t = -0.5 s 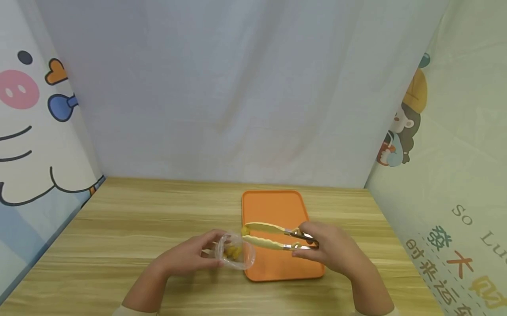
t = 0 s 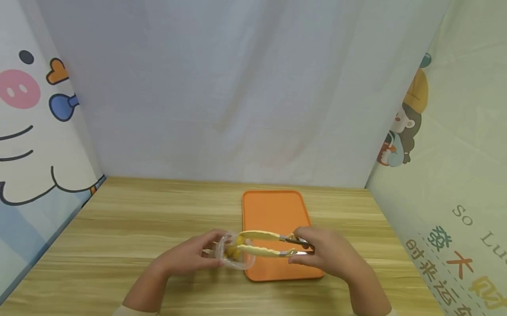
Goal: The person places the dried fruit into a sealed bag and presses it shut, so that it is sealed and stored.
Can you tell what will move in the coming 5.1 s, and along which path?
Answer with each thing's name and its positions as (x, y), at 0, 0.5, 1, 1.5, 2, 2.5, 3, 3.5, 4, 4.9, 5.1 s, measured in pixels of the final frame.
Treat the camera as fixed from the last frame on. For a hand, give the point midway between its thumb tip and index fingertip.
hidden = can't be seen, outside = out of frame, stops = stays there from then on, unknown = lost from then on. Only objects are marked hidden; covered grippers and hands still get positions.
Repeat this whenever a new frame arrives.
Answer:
yellow-tipped metal tongs: (281, 246) (276, 248) (275, 246) (287, 232) (292, 223) (295, 224) (293, 230) (291, 233) (293, 240) (290, 243) (290, 244)
yellow dried fruit piece: (240, 241) (235, 244) (231, 261) stops
right hand: (289, 250) (283, 252) (281, 249) (289, 238) (292, 229) (294, 227) (291, 235) (289, 237) (290, 239) (287, 243) (286, 245)

